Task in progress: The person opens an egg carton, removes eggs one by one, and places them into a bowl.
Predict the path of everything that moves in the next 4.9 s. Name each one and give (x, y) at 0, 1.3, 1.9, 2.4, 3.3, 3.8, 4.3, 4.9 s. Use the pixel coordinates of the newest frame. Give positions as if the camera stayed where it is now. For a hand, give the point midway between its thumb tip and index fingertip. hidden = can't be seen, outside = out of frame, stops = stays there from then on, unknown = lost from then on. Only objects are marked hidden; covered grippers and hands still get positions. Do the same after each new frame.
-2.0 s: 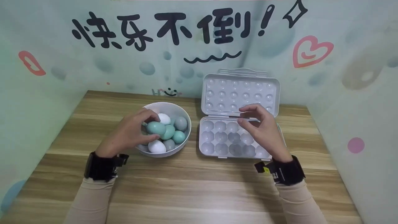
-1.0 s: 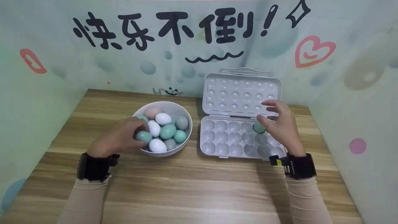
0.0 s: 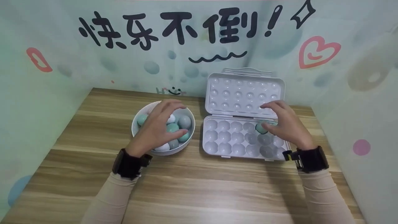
green egg: (262, 128) (261, 128) (262, 127) (254, 121) (226, 128) (220, 132) (218, 135) (194, 124)
left hand: (185, 115) (207, 125) (206, 125) (207, 123) (209, 122) (214, 127) (218, 132) (196, 120)
right hand: (260, 112) (257, 127) (260, 124) (253, 117) (226, 123) (219, 127) (217, 129) (233, 118)

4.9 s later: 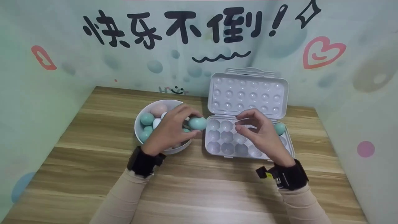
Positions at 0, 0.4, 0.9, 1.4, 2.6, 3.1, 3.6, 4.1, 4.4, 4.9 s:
green egg: (197, 123) (183, 128) (180, 136) (180, 137) hidden hidden hidden hidden hidden hidden
green egg: (279, 129) (279, 129) (279, 129) (279, 129) (279, 129) (278, 129) (278, 130) (276, 131) (277, 129) (244, 127)
left hand: (199, 120) (185, 124) (179, 133) (178, 134) (210, 122) (212, 124) stops
right hand: (236, 118) (251, 111) (257, 108) (264, 106) (273, 116) (273, 125) (273, 129) (274, 130) (275, 126) (244, 122)

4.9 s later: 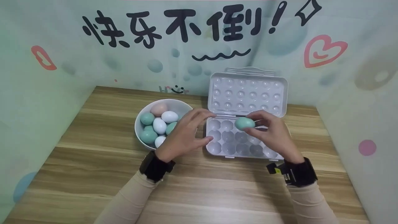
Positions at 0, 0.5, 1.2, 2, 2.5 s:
green egg: (244, 124) (224, 131) (214, 129) (178, 112) (178, 107)
left hand: (213, 122) (218, 128) (213, 125) (180, 108) (178, 104)
right hand: (244, 119) (225, 126) (226, 127) (253, 113) (257, 112)

